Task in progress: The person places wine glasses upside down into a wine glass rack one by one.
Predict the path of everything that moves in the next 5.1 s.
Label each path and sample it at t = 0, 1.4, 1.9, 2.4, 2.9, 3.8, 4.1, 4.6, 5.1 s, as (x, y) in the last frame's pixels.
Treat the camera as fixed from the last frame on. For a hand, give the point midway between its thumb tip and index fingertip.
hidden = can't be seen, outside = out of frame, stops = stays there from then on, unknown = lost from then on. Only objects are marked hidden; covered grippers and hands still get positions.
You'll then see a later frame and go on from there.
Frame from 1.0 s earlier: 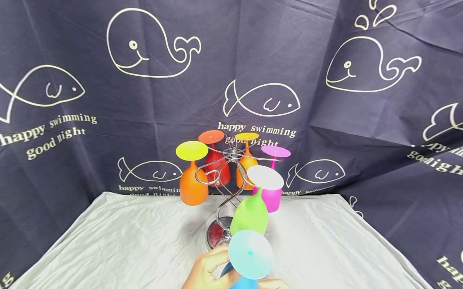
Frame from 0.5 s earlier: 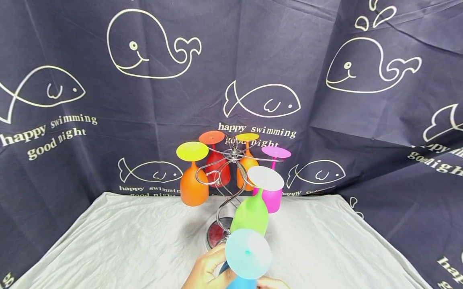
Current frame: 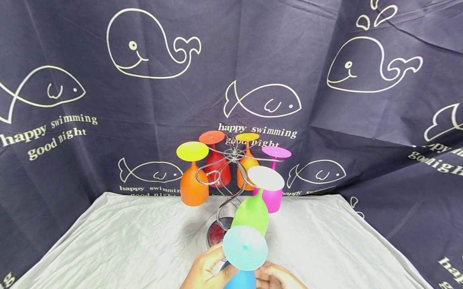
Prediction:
blue wine glass: (242, 270) (237, 266) (234, 264) (222, 251) (221, 227) (220, 208) (215, 204) (208, 203) (210, 205)
left hand: (239, 260) (235, 256) (233, 254) (223, 237) (224, 213) (221, 186) (213, 183) (203, 188) (208, 196)
right hand: (250, 270) (285, 219) (289, 220) (287, 222) stops

